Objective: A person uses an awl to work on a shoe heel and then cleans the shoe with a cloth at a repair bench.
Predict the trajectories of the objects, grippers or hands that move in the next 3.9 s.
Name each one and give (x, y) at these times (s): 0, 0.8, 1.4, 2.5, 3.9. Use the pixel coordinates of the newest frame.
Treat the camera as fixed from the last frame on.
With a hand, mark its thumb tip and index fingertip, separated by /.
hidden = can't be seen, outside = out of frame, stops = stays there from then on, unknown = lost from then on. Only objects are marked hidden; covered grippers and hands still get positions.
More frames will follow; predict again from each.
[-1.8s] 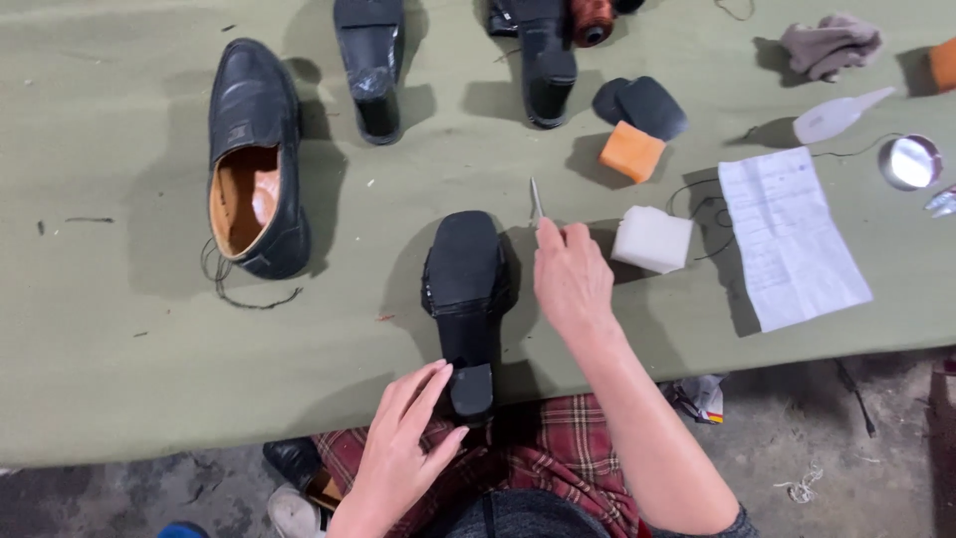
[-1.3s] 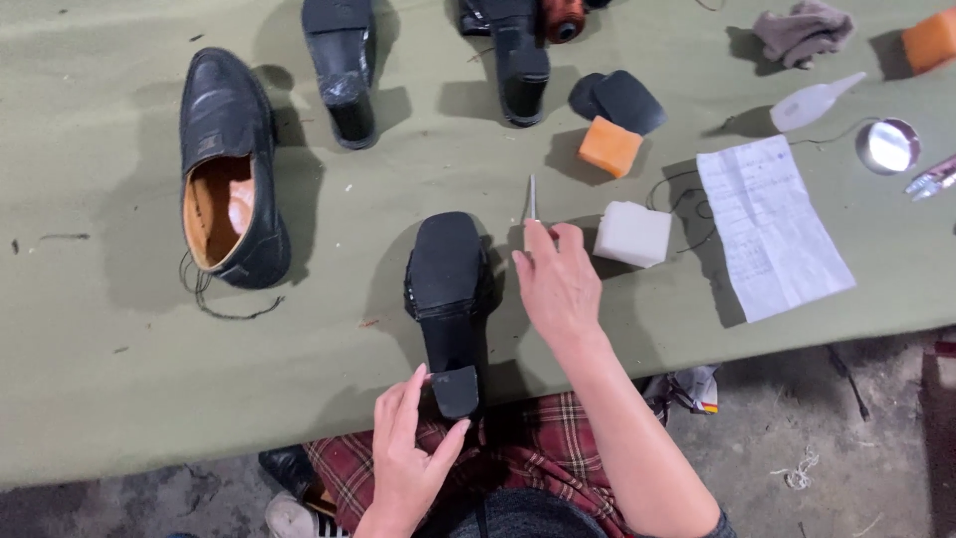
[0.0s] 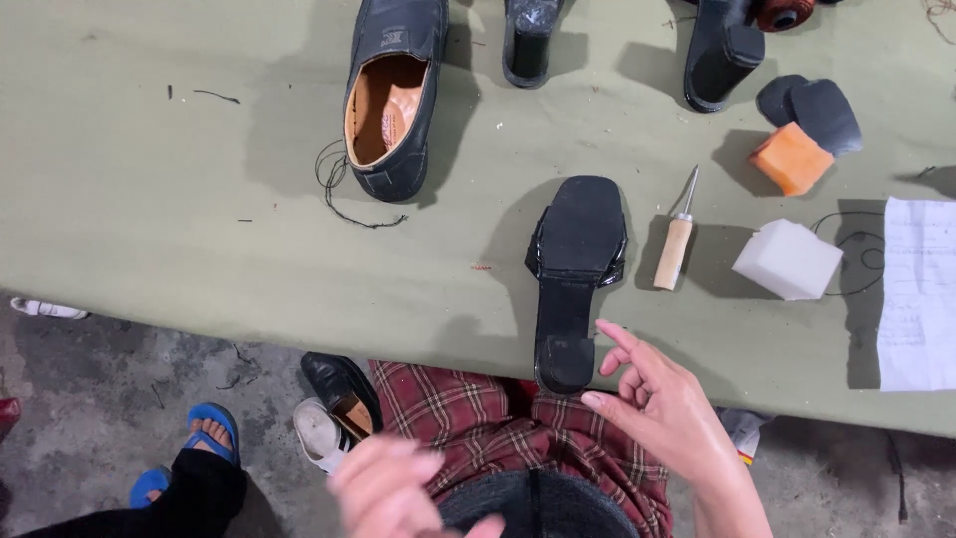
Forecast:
black square-toed heeled sandal: (572, 279) (577, 285) (571, 225) (575, 232) (586, 245)
left hand: (495, 529)/(433, 483) (565, 398)/(542, 348) (570, 331)/(546, 286) (573, 340)/(553, 292) (579, 352)/(556, 302)
right hand: (591, 398)/(600, 321) (561, 399)/(578, 349) (572, 338)/(588, 277) (597, 331)/(601, 293) (625, 325)/(612, 315)

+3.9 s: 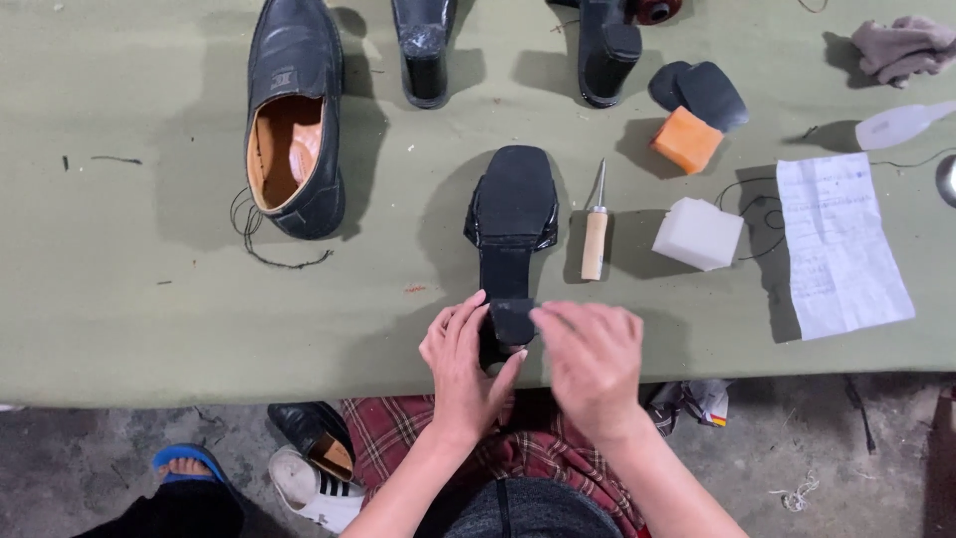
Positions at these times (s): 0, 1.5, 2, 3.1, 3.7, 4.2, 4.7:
wooden-handled awl: (596, 227) (622, 222) (551, 197) (567, 121) (558, 115) (590, 187) (598, 210)
left hand: (520, 353)/(488, 308) (518, 333)/(512, 313) (514, 345)/(516, 309) (516, 349)/(516, 316) (520, 353)/(517, 320) stops
right hand: (549, 321)/(535, 313) (605, 215)/(607, 212) (533, 197)/(544, 190) (549, 119)/(559, 118) (537, 125)/(543, 117) (556, 200)/(539, 208) (552, 217)/(572, 198)

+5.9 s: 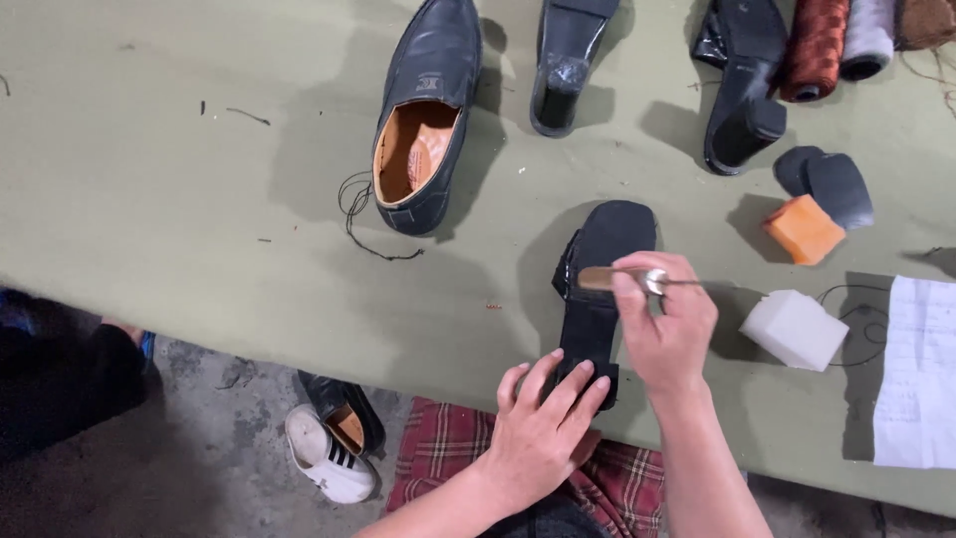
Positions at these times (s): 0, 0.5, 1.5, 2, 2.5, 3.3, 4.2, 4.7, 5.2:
wooden-handled awl: (647, 281) (712, 308) (687, 316) (678, 311) (691, 306) stops
black square-toed heeled sandal: (597, 303) (599, 304) (599, 304) (599, 304) (599, 304) (638, 222) (652, 43) stops
black square-toed heeled sandal: (744, 75) (744, 75) (744, 75) (744, 75) (744, 75) (744, 75) (744, 75) (740, 74) (726, 64)
black stitching thread: (351, 235) (351, 235) hidden hidden hidden (319, 286) stops
left hand: (587, 412)/(603, 382) (390, 265)/(368, 232) unknown
right hand: (613, 271)/(610, 273) (694, 291)/(686, 284) (676, 303)/(676, 300) (660, 311)/(702, 286) (556, 418)/(614, 364) (598, 313)/(645, 292) (617, 124)/(678, 96) (728, 162)/(756, 156) (689, 134)/(720, 138)

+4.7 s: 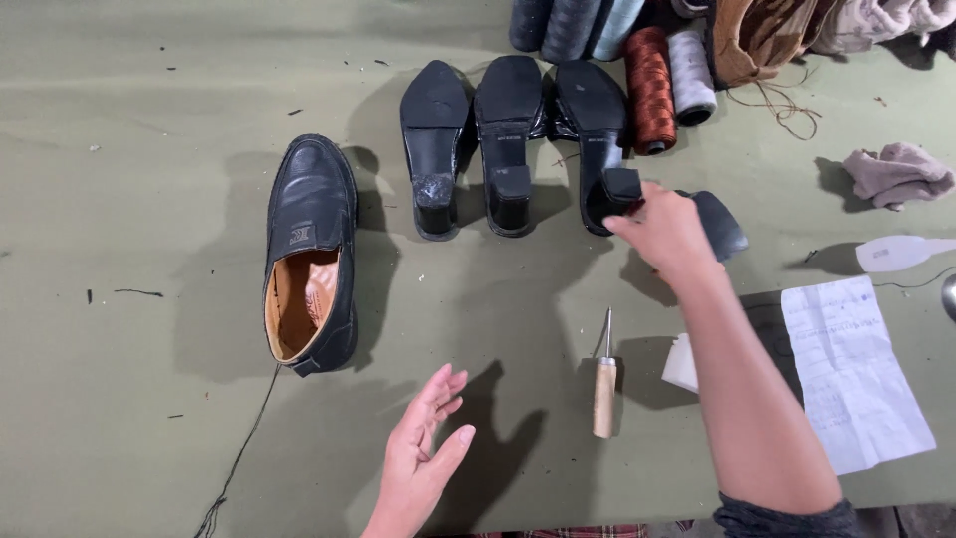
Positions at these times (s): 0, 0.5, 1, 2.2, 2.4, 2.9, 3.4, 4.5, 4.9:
black rubber sole pieces: (719, 224) (719, 224) (719, 224) (745, 194) (754, 191) (734, 128) (693, 163) stops
left hand: (466, 429)/(448, 368) (485, 443)/(473, 384) (475, 453)/(466, 395) (504, 459)/(499, 402) (504, 459)/(499, 402) (495, 458)/(489, 403) (508, 462)/(502, 406) (543, 477)/(540, 422) (485, 451)/(477, 407)
right hand: (609, 221)/(634, 209) (570, 202)/(600, 198) (585, 200)/(632, 189) (766, 195)/(780, 179) (769, 185)/(770, 172) (751, 128)/(754, 138) (676, 186)/(699, 152) (702, 312)/(714, 260) (670, 362)/(688, 319)

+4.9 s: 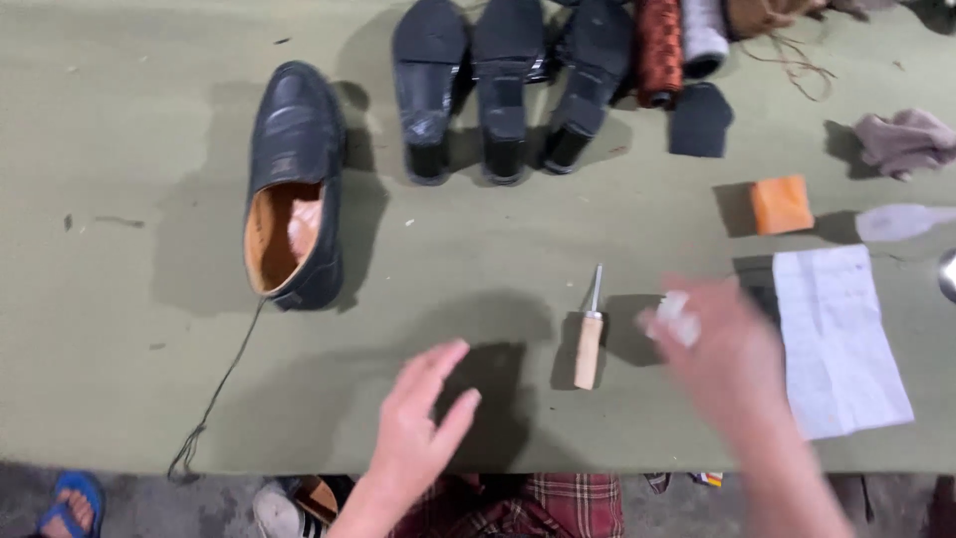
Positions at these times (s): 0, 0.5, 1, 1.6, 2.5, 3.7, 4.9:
wooden-handled awl: (590, 330) (599, 321) (568, 345) (613, 380) (627, 370) (636, 376) (615, 363)
black leather loafer: (294, 187) (292, 188) (426, 297) (527, 337) (544, 322) stops
black pointed heeled shoe: (427, 84) (427, 84) (427, 84) (427, 84) (445, 71) stops
white sponge block: (677, 318) (697, 328) stops
left hand: (467, 393)/(460, 349) (316, 279)/(304, 276) (449, 397)/(444, 416) (538, 452)/(533, 464) (480, 145)/(440, 99) (513, 155)/(534, 115) (572, 153)/(597, 139)
right hand: (659, 320)/(681, 278) (590, 346)/(606, 302) (577, 363)/(573, 329) (584, 379)/(580, 396) (591, 377)/(589, 390) (596, 379)/(602, 391) (570, 364)/(593, 383)

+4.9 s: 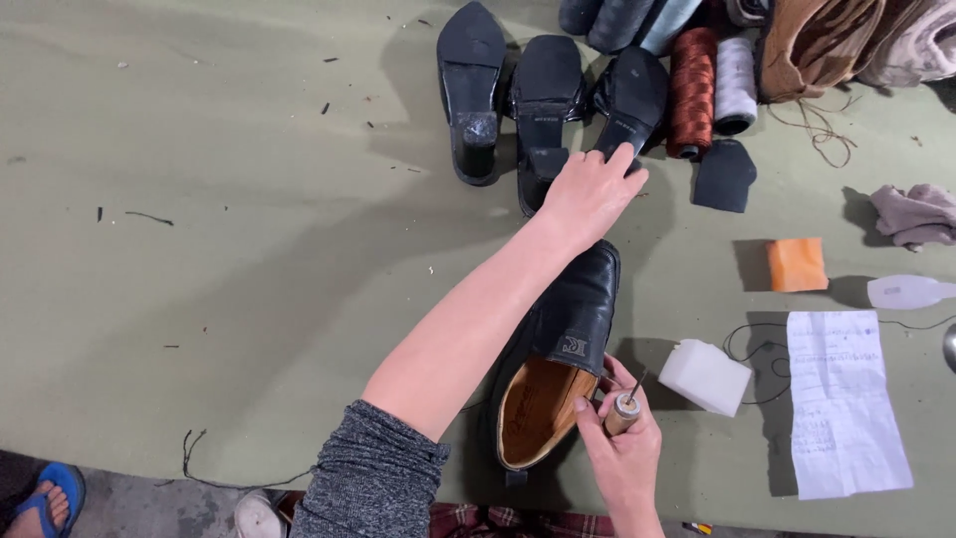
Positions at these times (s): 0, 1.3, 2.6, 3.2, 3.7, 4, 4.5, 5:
wooden-handled awl: (626, 407) (636, 391) (605, 428) stops
black leather loafer: (559, 359) (559, 359) (557, 353) (535, 338) (523, 333) (530, 346) (543, 373) (551, 368)
white sponge block: (705, 377) (705, 377) (696, 365) (531, 426) (542, 523) (612, 292) (541, 332) (643, 289)
left hand: (595, 193)/(621, 183) (487, 230)/(473, 251) (535, 465)/(526, 429) (488, 438)/(475, 452) (457, 420)/(443, 433) (472, 435)/(467, 442) (483, 448)/(465, 439) (437, 460)/(466, 434)
right hand: (580, 402)/(601, 423) (624, 400)/(649, 356) (684, 384)/(712, 349) (555, 443)/(545, 413) (559, 496)/(544, 447) (611, 320)/(636, 300) (551, 338)/(551, 296) (634, 294)/(652, 263)

